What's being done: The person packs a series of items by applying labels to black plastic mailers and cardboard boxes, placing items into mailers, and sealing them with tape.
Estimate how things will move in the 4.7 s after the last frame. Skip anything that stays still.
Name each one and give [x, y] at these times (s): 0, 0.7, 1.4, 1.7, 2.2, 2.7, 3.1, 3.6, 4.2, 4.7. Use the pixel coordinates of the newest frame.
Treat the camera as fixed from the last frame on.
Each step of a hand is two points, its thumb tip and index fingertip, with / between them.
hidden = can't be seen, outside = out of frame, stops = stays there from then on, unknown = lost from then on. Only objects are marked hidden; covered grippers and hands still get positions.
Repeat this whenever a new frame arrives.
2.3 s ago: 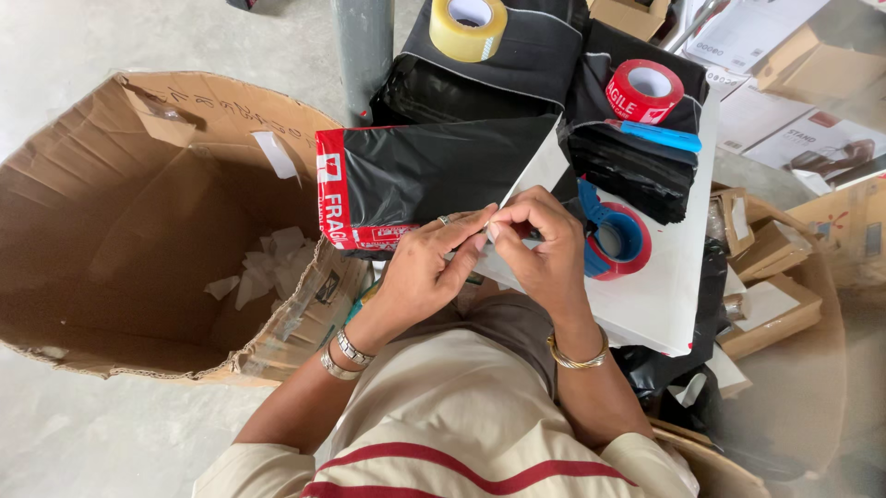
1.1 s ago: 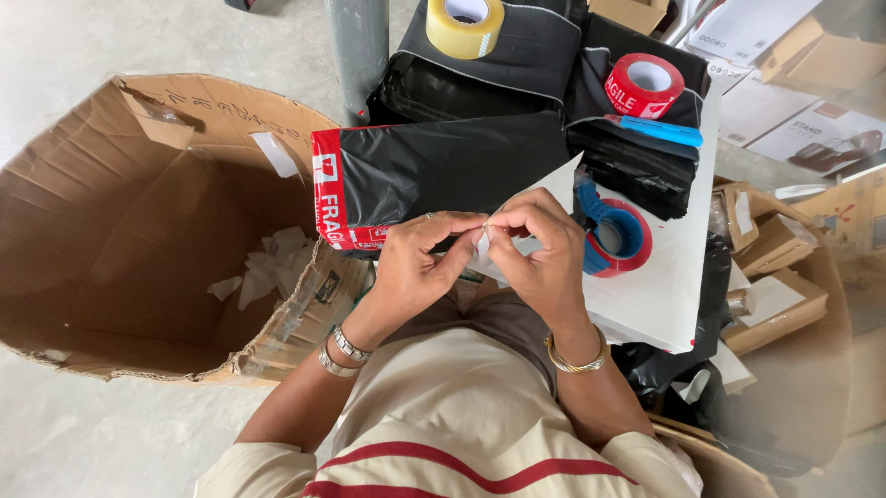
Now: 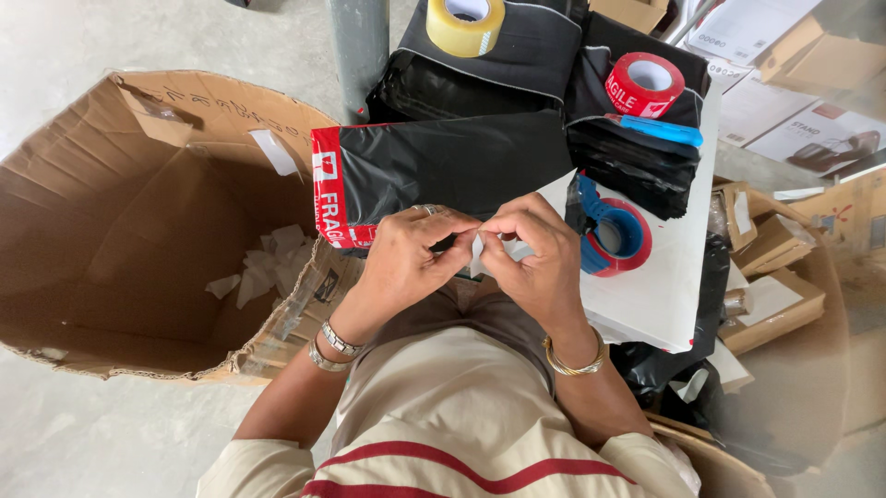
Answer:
black wrapped parcel with red fragile tape: [438, 176] [438, 176] [438, 176] [438, 176] [438, 176] [438, 176] [438, 176] [443, 185] [448, 189] [406, 195]
white shipping label: [533, 208] [534, 207] [529, 205] [526, 207] [499, 235] [498, 226] [463, 144] [440, 164] [424, 164] [407, 193]
white label backing paper: hidden hidden hidden hidden hidden hidden hidden [523, 122] [243, 192] [239, 224]
left hand: [469, 238]/[474, 225] [468, 239]/[475, 225] [465, 240]/[473, 230] [464, 228]/[477, 230] [463, 231]/[467, 234] [442, 234]/[449, 227] [382, 171]/[381, 169] [385, 212]/[399, 195] [528, 181]/[524, 130] [382, 193]/[337, 136]
right hand: [487, 233]/[490, 229] [485, 232]/[488, 227] [489, 238]/[492, 236] [494, 239]/[496, 238] [512, 258]/[515, 258] [509, 249]/[521, 249] [531, 140]/[534, 133] [574, 100]/[567, 103] [325, 271]/[279, 230] [509, 160]/[537, 118]

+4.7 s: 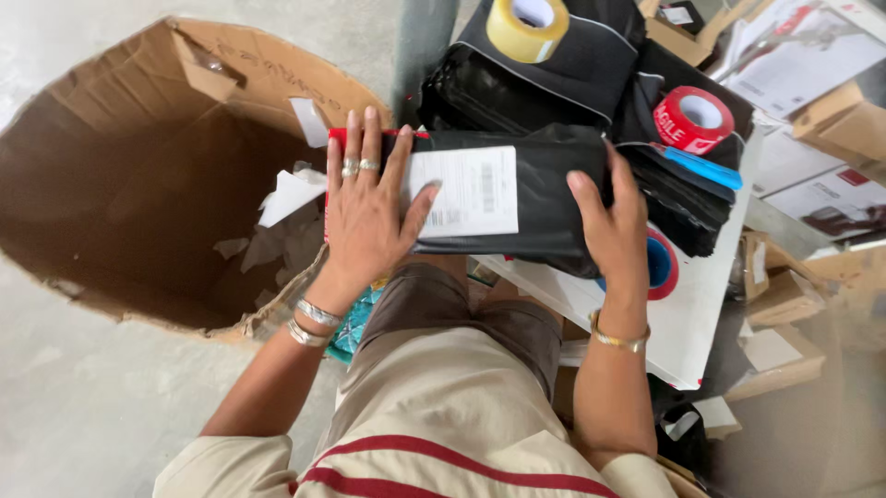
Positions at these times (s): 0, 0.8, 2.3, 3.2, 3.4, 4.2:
black wrapped parcel with red fragile tape: [468, 194] [477, 171] [484, 177] stops
white shipping label: [461, 191] [476, 163] [479, 171] stops
white label backing paper: [291, 196] [328, 211] [237, 91] [301, 146] [307, 151] [309, 150]
left hand: [436, 188]/[401, 123] [335, 149]/[337, 160] [269, 102]/[267, 106] [252, 102]/[312, 138] [251, 100]/[318, 143] [286, 128]/[289, 113]
right hand: [566, 174]/[601, 137] [592, 205]/[590, 183] [595, 209]/[591, 193] [602, 211]/[595, 194] [601, 210]/[597, 191] [602, 202]/[585, 201]

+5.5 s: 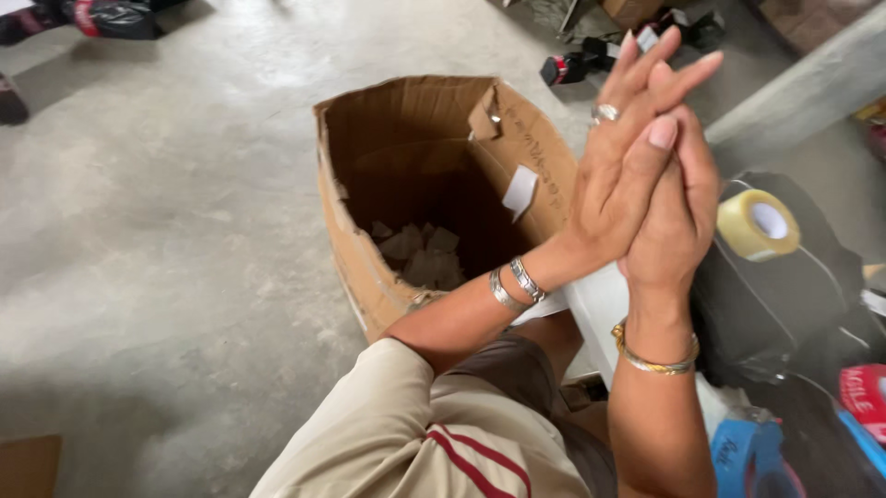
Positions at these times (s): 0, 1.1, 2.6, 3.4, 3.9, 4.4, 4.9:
white shipping label: hidden hidden hidden [702, 268] [668, 275] [662, 282] [654, 284]
left hand: [663, 127]/[690, 83] outside outside [713, 140]/[736, 103] [707, 182]/[717, 163] [705, 192]/[714, 173] [703, 191]/[713, 173]
right hand: [665, 130]/[657, 73] outside unknown

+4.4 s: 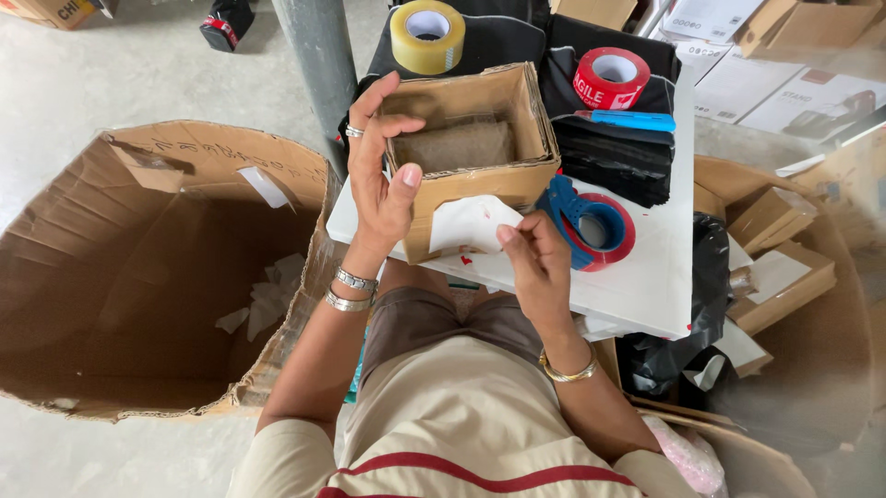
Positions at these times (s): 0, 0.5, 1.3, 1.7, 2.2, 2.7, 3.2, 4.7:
small open cardboard box: [467, 159] [466, 159] [474, 163] [445, 167] [457, 155] stops
white shipping label: [473, 224] [474, 225] [501, 360] [651, 294] [665, 297] [638, 289] [639, 285] [647, 285]
left hand: [415, 165]/[420, 123] [414, 163]/[420, 123] [420, 161]/[421, 124] [410, 169]/[419, 127] [415, 168]/[422, 124] [338, 118]/[342, 73] [400, 157]/[384, 124] [353, 127]/[353, 109]
right hand: [500, 228]/[502, 229] [504, 222]/[497, 232] [506, 327]/[505, 330] [665, 279]/[676, 265] [674, 299]/[660, 266] [661, 285]/[638, 247] [664, 280]/[644, 246] [670, 281]/[654, 253]

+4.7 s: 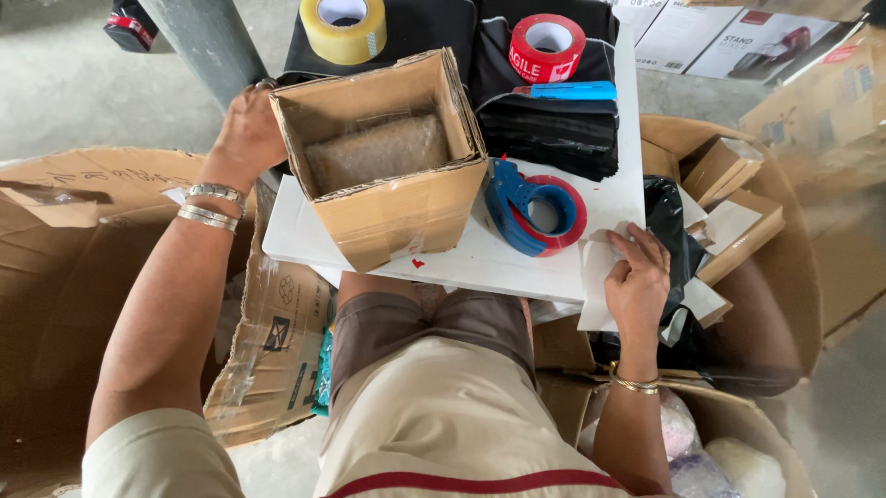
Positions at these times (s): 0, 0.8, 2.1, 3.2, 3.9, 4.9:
white shipping label: [601, 281] [603, 283] [601, 282] [655, 206] stops
black plastic mailer bag: hidden hidden hidden [181, 101] [500, 357] [439, 309]
left hand: [287, 127]/[284, 107] [297, 126]/[296, 105] [308, 104]/[300, 91] [142, 160]/[133, 129] [419, 365]/[454, 319] [363, 287]/[348, 287]
right hand: [630, 263]/[612, 236] [630, 265]/[613, 238] [627, 268]/[612, 242] [639, 242]/[642, 217] [513, 297]/[469, 266] [588, 202]/[560, 206]

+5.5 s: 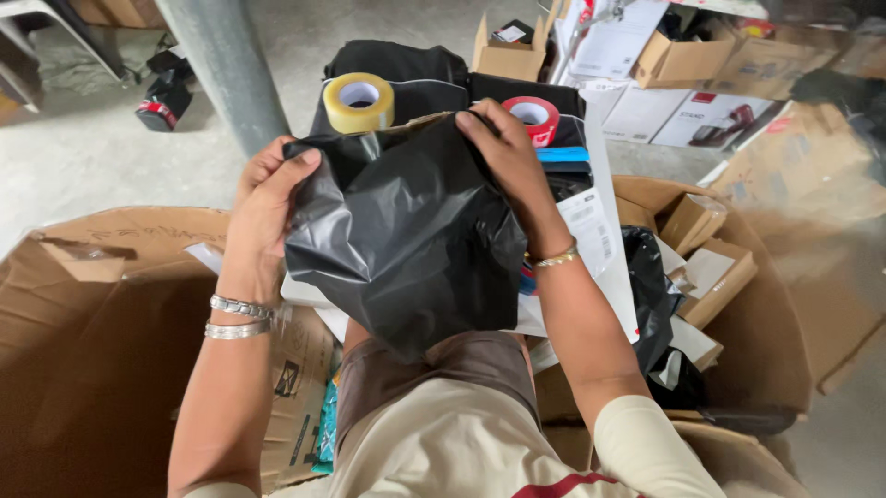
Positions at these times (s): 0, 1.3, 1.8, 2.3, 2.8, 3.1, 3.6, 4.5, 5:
small open cardboard box: [415, 187] [415, 187] [415, 187] [415, 187] [415, 187] [415, 187] [415, 187] [380, 260] [379, 248]
black plastic mailer bag: [404, 232] [401, 247] [400, 255] [415, 242] [420, 131] [368, 143] [502, 233] [395, 217] [398, 223]
left hand: [313, 149]/[306, 157] [295, 188]/[293, 171] [285, 178]/[286, 173] [303, 181]/[308, 169] [276, 182]/[272, 182] [299, 189]/[302, 180] [286, 167]/[288, 154] [297, 188]/[292, 161] [309, 215]/[289, 171]
right hand: [463, 114]/[464, 123] [440, 165]/[426, 154] [500, 206]/[486, 215] [539, 228]/[510, 198] [547, 88]/[498, 66] [552, 63]/[516, 31] [538, 134]/[504, 97] [484, 202]/[473, 165] [468, 210]/[465, 171]

